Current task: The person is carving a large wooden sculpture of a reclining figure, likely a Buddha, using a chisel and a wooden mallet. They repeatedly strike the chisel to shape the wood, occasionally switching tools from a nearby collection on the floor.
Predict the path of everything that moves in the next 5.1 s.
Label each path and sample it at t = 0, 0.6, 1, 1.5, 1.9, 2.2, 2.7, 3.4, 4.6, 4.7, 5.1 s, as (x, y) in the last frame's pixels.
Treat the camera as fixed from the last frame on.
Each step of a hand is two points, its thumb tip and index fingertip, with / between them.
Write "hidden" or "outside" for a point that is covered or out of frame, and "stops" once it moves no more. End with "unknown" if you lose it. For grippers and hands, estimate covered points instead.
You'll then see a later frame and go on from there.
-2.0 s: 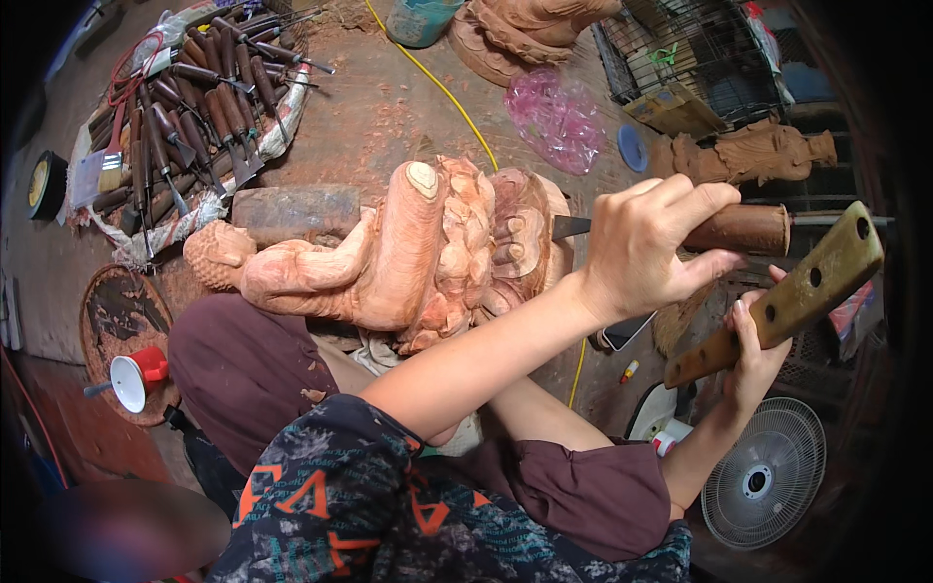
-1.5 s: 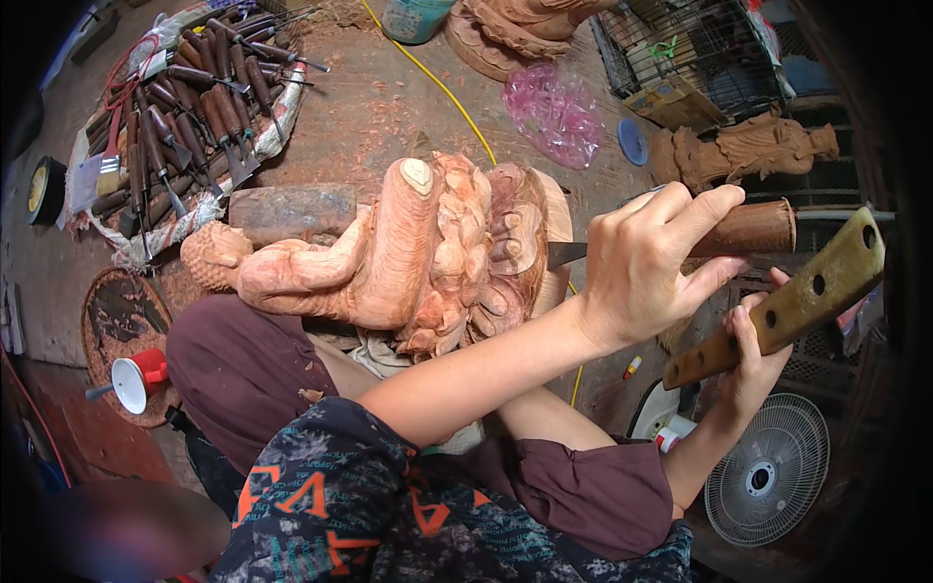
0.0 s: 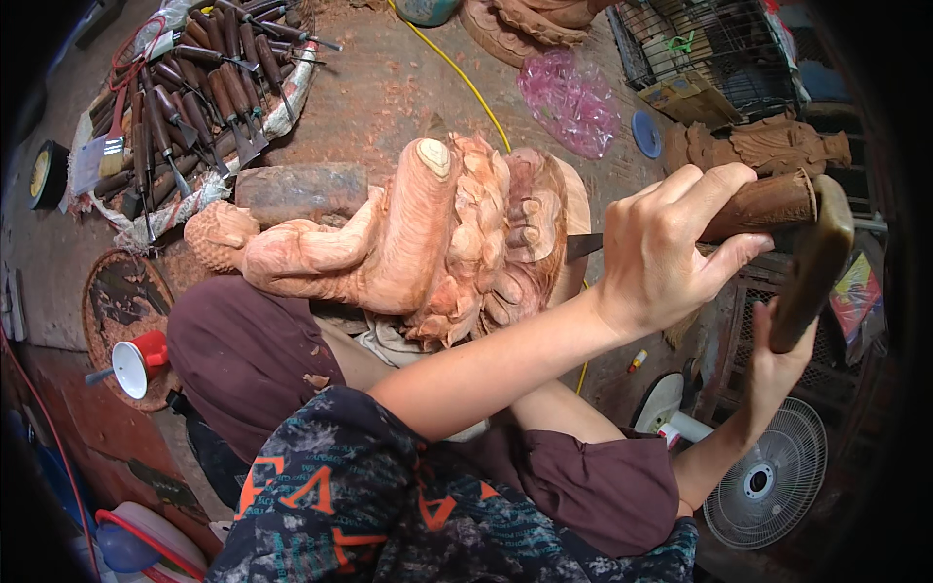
flat wooden mallet with holes: (809, 270) (806, 338) (802, 268) (799, 358) (805, 390) (799, 401) (803, 370) (797, 365) (775, 359) (786, 361) (798, 396)
wide flat chisel with thick brown handle: (697, 219) (700, 229) (690, 225) (704, 305) (698, 279) (699, 275) (692, 255) (703, 327) (684, 299) (672, 385) (670, 410)
left hand: (753, 244)/(742, 174) (750, 257)/(740, 186) (745, 255)/(731, 183) (740, 345)/(762, 284) (736, 313)/(753, 256) (738, 308)/(747, 248) (740, 292)/(738, 233) (734, 357)/(759, 308) (716, 350)/(730, 297) (699, 410)/(731, 360) (696, 436)/(744, 388)
right hand: (770, 306)/(806, 275) (798, 309)/(824, 279) (781, 305)/(805, 277) (761, 364)/(783, 341) (746, 400)/(786, 363) (764, 398)/(798, 360) (759, 387)/(807, 353) (735, 382)/(768, 361) (735, 392)/(769, 368) (729, 394)/(761, 371) (736, 405)/(780, 374)

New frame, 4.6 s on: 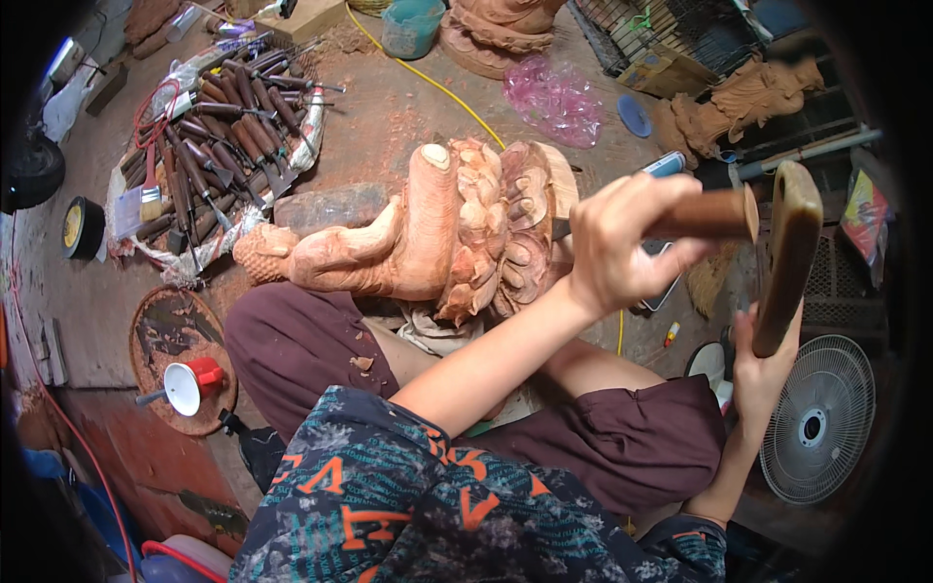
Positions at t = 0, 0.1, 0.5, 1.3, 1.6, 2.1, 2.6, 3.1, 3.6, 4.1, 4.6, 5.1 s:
flat wooden mallet with holes: (781, 270) (792, 268) (814, 298) (811, 330) (810, 334) (811, 333) (813, 333) (817, 316) (786, 282) (814, 289) (817, 326) (818, 268)
wide flat chisel with thick brown handle: (659, 219) (675, 301) (682, 327) (674, 269) (671, 256) (669, 247) (665, 243) (663, 242) (660, 242) (669, 265) (659, 235) (673, 297)
left hand: (706, 258)/(696, 203) (711, 322)/(720, 261) (717, 351)/(744, 287) (728, 307)/(766, 252) (730, 288)/(761, 224) (729, 272)/(754, 210) (730, 257)/(742, 205) (723, 262)/(740, 204) (719, 264)/(735, 209) (733, 300)/(767, 230) (724, 252)/(737, 181) (735, 334)/(770, 267)
right hand: (752, 312)/(778, 281) (747, 316)/(771, 286) (756, 325)/(790, 282) (762, 330)/(801, 286) (764, 329)/(803, 286) (764, 328)/(804, 285) (764, 325)/(801, 287) (768, 322)/(798, 290) (759, 322)/(788, 287) (754, 321)/(785, 287) (767, 316)/(802, 282) (748, 333)/(777, 287)

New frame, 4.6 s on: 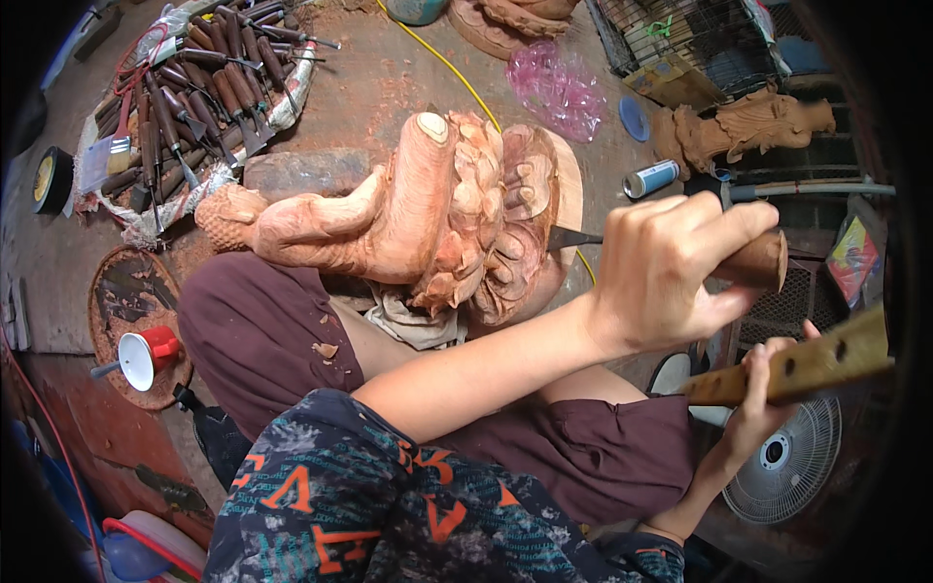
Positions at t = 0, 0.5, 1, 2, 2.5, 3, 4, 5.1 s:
flat wooden mallet with holes: (805, 364) (814, 309) (804, 351) (802, 401) (801, 380) (803, 396) (786, 341) (780, 368)
wide flat chisel with thick brown handle: (674, 251) (680, 318) (670, 291) (663, 294) (667, 316) (661, 313) (652, 345) (664, 332)
left hand: (735, 280)/(765, 212) (736, 366)/(784, 307) (734, 332)/(767, 277) (724, 335)/(756, 290) (722, 373)/(765, 321) (710, 370)/(746, 319) (698, 401)/(748, 359) (707, 374)/(763, 327)
right hand: (758, 346)/(797, 319) (736, 359)/(770, 318) (746, 358)/(789, 324) (750, 377)/(786, 357) (736, 381)/(779, 354) (747, 385)/(790, 358) (725, 370)/(760, 339) (719, 378)/(761, 348)

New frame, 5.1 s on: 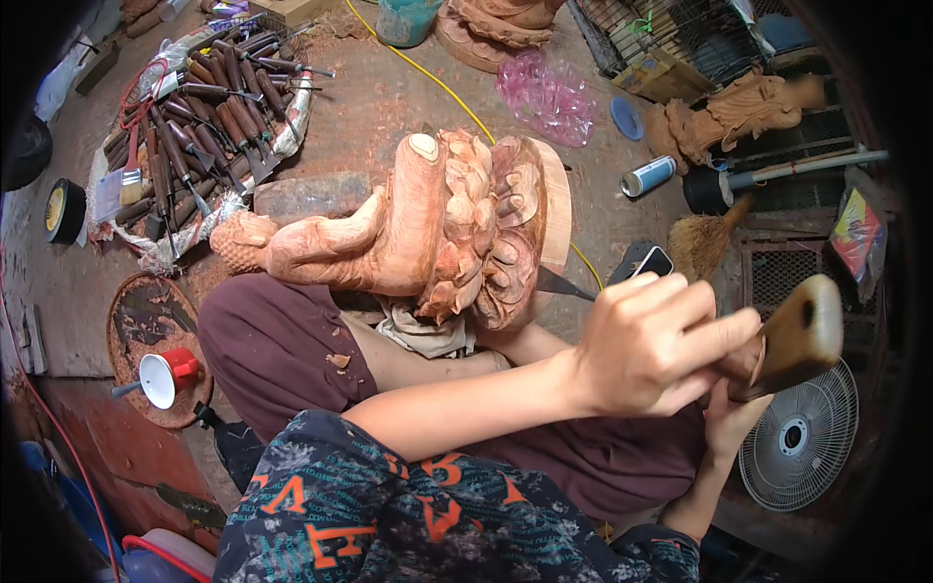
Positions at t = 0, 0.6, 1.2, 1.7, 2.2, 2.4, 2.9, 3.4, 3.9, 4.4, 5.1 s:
flat wooden mallet with holes: (780, 347) (771, 339) (792, 311) (800, 227) (762, 307) (699, 357) (631, 371) stops
wide flat chisel with thick brown handle: (650, 321) (645, 272) (654, 224) (618, 146) (647, 241) (554, 34) (153, 79) stops
left hand: (698, 358)/(746, 305) (695, 306)/(729, 239) (720, 264)/(742, 199) (705, 161)/(694, 107) (719, 263)/(728, 204) (599, 89)/(566, 54) (214, 114)/(189, 102) (190, 117)/(181, 112) (207, 153)/(200, 150) stops
right hand: (719, 363)/(758, 328) (726, 351)/(755, 330) (737, 329)/(772, 290) (757, 274)/(782, 231) (709, 365)/(736, 313) (679, 403)/(694, 354) (651, 399)/(651, 362) (648, 404)/(646, 365) stops

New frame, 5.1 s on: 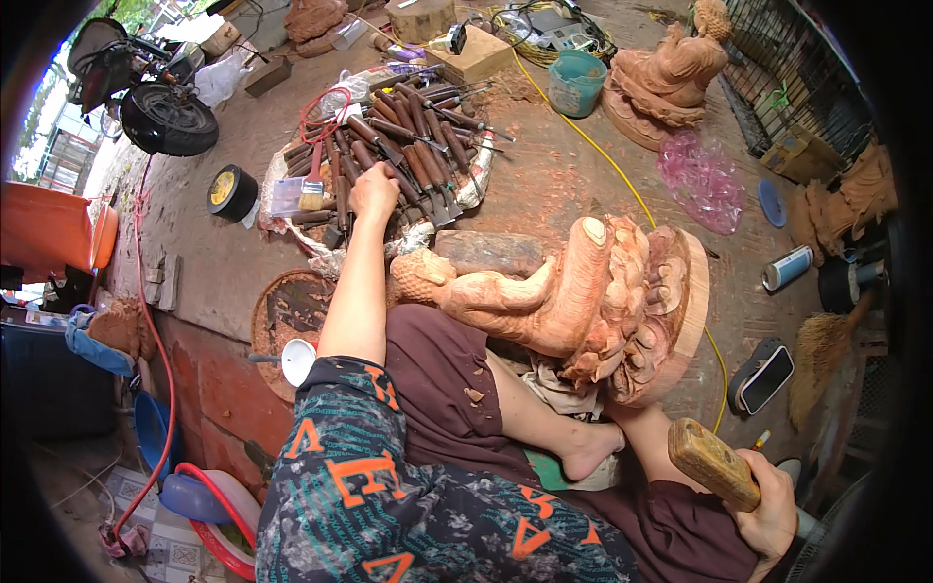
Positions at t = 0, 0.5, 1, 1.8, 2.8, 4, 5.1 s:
left hand: (393, 183)/(386, 176) (403, 192)/(401, 188) (418, 148)/(414, 146) (418, 132)/(412, 132) (341, 184)/(339, 181) (372, 144)/(362, 144) (387, 129)/(380, 124)

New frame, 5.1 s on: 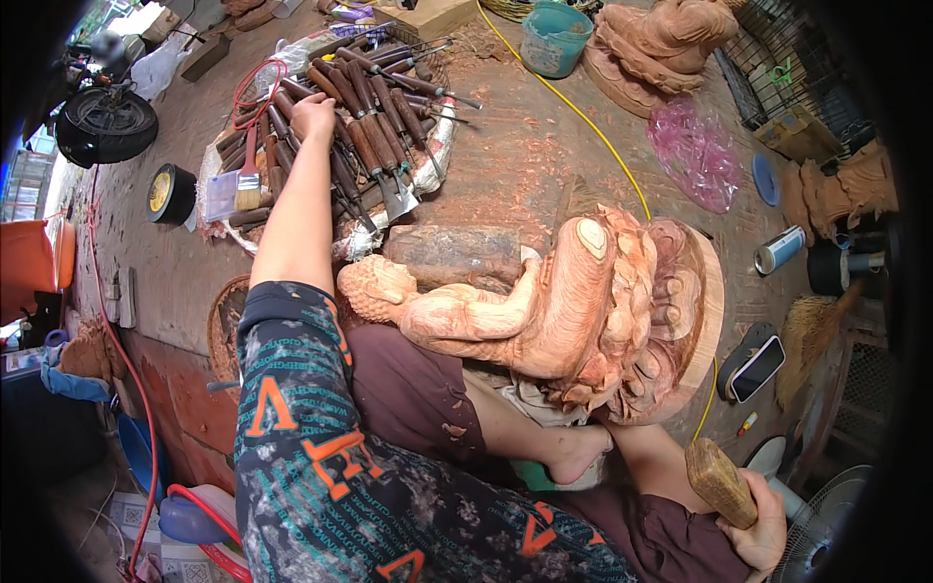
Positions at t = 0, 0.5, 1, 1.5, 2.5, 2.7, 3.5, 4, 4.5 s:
flat wooden mallet with holes: (723, 485) (719, 486) (797, 449) (804, 439) (855, 295) hidden hidden (843, 352) (863, 243)
narrow gouge with slim brown handle: (315, 111) (328, 92) (831, 281) (769, 267) (767, 305) (784, 318) (750, 319) (742, 290) (734, 265)
left hand: (335, 100)/(327, 95) (341, 88)/(342, 69) (868, 263)/(866, 250) (828, 281)/(814, 274) (815, 307)/(793, 323) (828, 300)/(792, 325) (756, 281)/(759, 250) (729, 251)/(714, 237) (746, 161)/(751, 182)
right hand: (717, 530)/(733, 480) (721, 520)/(739, 476) (750, 501)/(789, 455) (756, 487)/(792, 444) unknown

